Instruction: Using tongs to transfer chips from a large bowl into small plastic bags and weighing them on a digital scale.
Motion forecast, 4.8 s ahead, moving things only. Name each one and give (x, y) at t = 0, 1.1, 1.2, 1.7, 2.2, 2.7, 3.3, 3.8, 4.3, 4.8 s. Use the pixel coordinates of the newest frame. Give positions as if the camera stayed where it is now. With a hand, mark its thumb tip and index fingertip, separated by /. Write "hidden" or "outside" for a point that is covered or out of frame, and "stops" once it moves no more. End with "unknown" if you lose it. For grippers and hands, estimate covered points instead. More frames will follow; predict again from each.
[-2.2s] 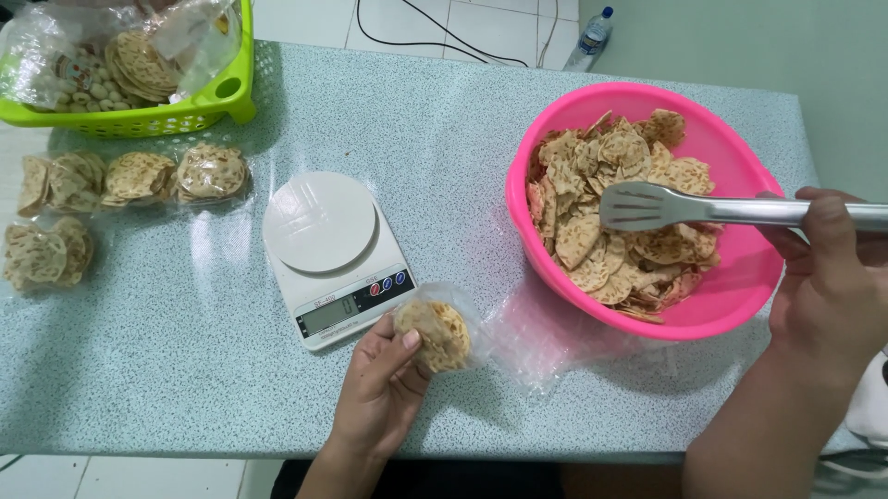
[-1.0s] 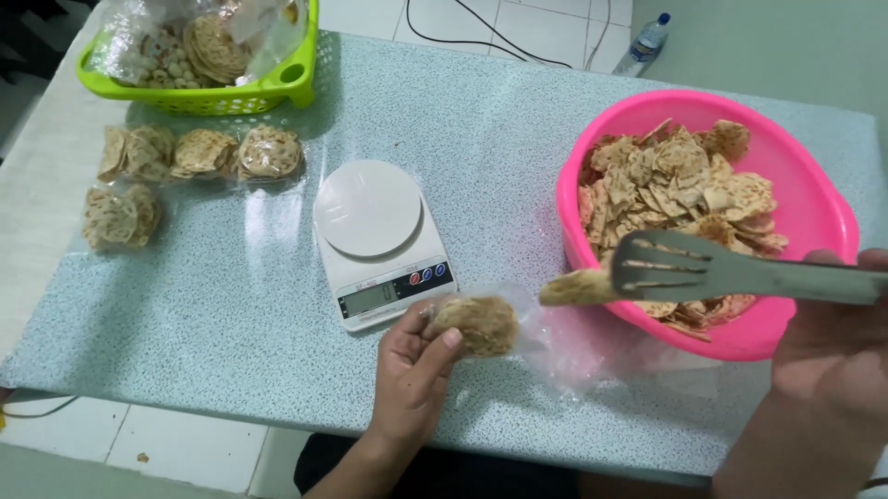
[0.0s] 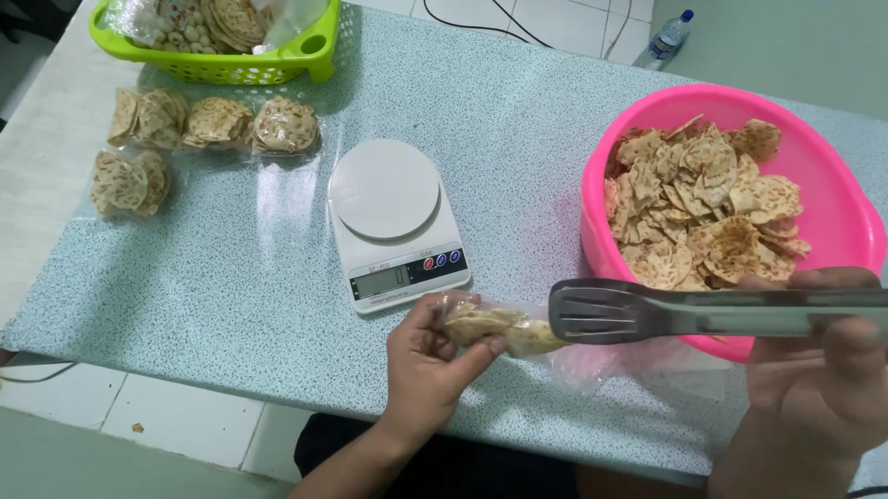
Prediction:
metal tongs: (742, 312) (738, 326) (738, 324) (731, 332) (731, 324) (845, 274) outside (877, 291) (865, 314) (873, 266)
small clear plastic bag of chips: (493, 327) (494, 322) (505, 332) (505, 331) (497, 326) (478, 312) stops
curled pale chip: (534, 335) (513, 321) (524, 333) (527, 337) (519, 330) (648, 236) (740, 169) stops
left hand: (502, 348)/(481, 308) (486, 336)/(484, 298) (499, 346)/(493, 302) (476, 329)/(487, 298) (489, 335)/(486, 297) (465, 319)/(462, 291) (466, 316)/(469, 290) stops
right hand: (858, 322)/(816, 289) (837, 321)/(802, 309) (832, 334)/(802, 296) (813, 345)/(794, 295) (801, 335)/(863, 273) outside outside outside (789, 322)/outside outside

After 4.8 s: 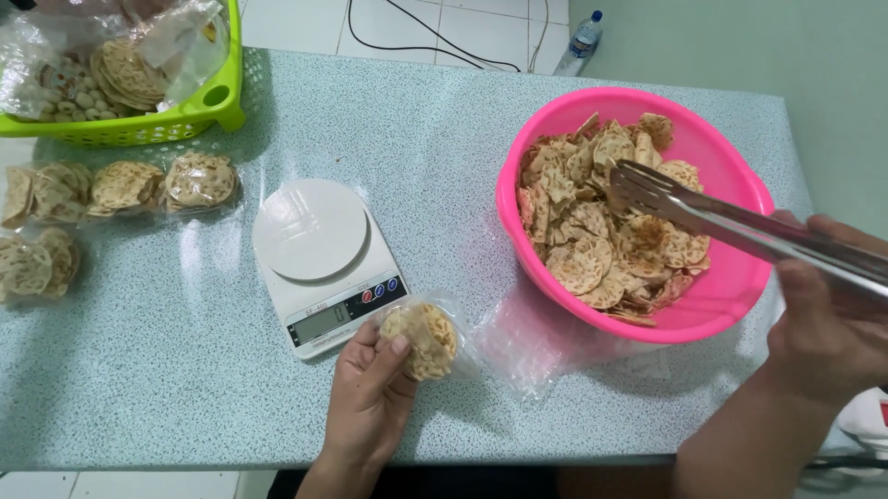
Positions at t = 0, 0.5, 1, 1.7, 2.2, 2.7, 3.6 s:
metal tongs: (763, 236) (767, 219) (730, 227) (685, 310) (676, 309) (656, 317) (648, 309)
small clear plastic bag of chips: (422, 338) (424, 337) (423, 334) (475, 373) (461, 357) (468, 371) (443, 347)
flat speckled chip: hidden hidden hidden (539, 390) (528, 375) (514, 393) (487, 352)
left hand: (408, 342)/(409, 316) (407, 341)/(409, 313) (407, 343)/(406, 310) (457, 380)/(464, 341) (451, 363)/(452, 327) (469, 389)/(473, 344) (455, 367)/(443, 327)
right hand: (785, 258)/(832, 231) (855, 228)/(849, 219) (778, 219)/(835, 207) (737, 287)/(760, 218) (727, 288)/(764, 220) (697, 308)/(731, 236) (693, 307)/(741, 237)

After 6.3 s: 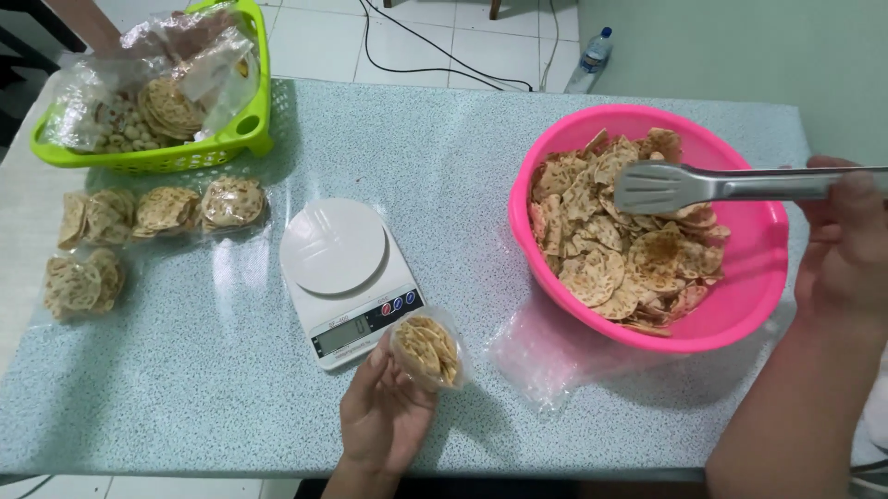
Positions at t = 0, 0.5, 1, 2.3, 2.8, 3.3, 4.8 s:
metal tongs: (770, 184) (720, 223) (657, 272) stops
small clear plastic bag of chips: (427, 351) (447, 343) (457, 344) (508, 371) (522, 370) (531, 350) (327, 233)
left hand: (385, 355)/(411, 330) (410, 350)/(419, 342) (404, 353)/(423, 338) (429, 360)/(441, 347) (471, 383)/(475, 375) (462, 375)/(464, 365) (362, 254)/(300, 222)

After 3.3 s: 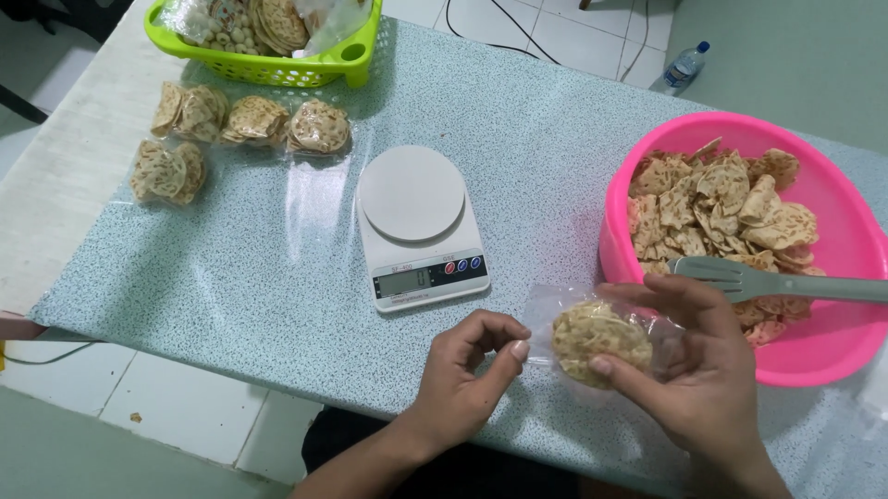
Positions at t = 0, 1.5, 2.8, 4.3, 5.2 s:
small clear plastic bag of chips: (599, 342) (408, 178) (401, 173) (422, 164) (406, 189)
small chip piece: hidden (476, 241) (425, 196) hidden hidden
left hand: (524, 350)/(526, 340) (440, 207)/(386, 160) (404, 197)/(397, 197) (378, 147)/(354, 142) (373, 201)/(318, 193)
right hand: (596, 368)/(643, 287) (516, 336)/(523, 282) (437, 221)/(433, 214) (452, 135)/(463, 143) (688, 258)/(682, 263)

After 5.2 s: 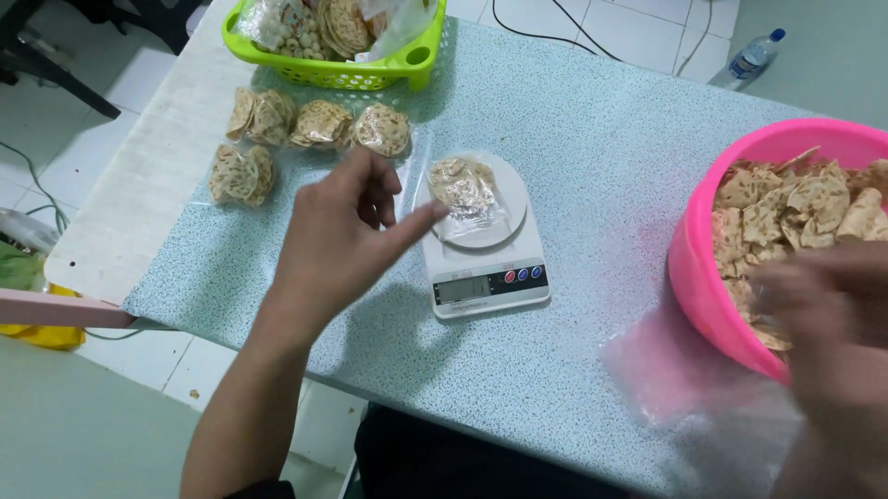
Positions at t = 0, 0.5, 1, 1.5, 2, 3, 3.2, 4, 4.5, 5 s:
small clear plastic bag of chips: (465, 195) (465, 195) (465, 195) (481, 212) (476, 163) (584, 280) (579, 270) (579, 268) stops
left hand: (446, 217)/(394, 208) (484, 173)/(459, 173) (427, 234)/(499, 174) (470, 270)/(495, 163) (486, 213)/(527, 138) (599, 314)/(622, 244) (596, 309)/(595, 257) (608, 308)/(620, 244) (601, 302)/(616, 240) (596, 303)/(616, 242)

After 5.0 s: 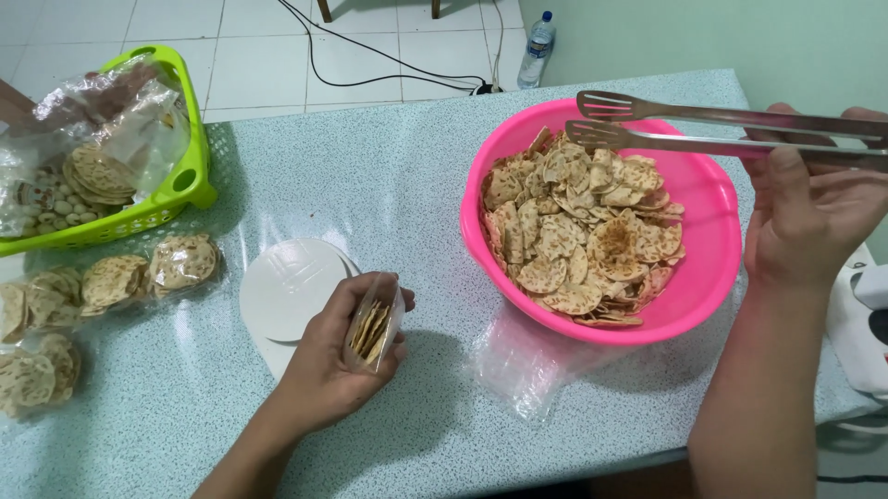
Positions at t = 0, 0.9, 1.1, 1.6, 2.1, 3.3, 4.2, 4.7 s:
metal tongs: (735, 132) (753, 126) (755, 128) (743, 135) (640, 222) (554, 296) (596, 276) (544, 306)
small clear plastic bag of chips: (372, 326) (372, 326) (372, 327) (358, 304) (351, 297) (371, 334) (359, 316) (353, 308)
round browned chip: (597, 136) (597, 136) (606, 135) (592, 144) (481, 248) (405, 312) (428, 273) (404, 280)
left hand: (404, 351)/(400, 286) (406, 349)/(402, 285) (406, 348)/(399, 286) (401, 327)/(356, 254) (391, 303)/(328, 245) (390, 303)/(351, 268) (401, 321)/(339, 266) (383, 312)/(352, 274)
right hand: (781, 146)/(845, 118) (817, 135)/(858, 106) (818, 129)/(878, 112) (839, 160)/(829, 135) (774, 241)/(751, 220) (615, 301)/(620, 273) (704, 280)/(684, 255) (630, 315)/(638, 271)

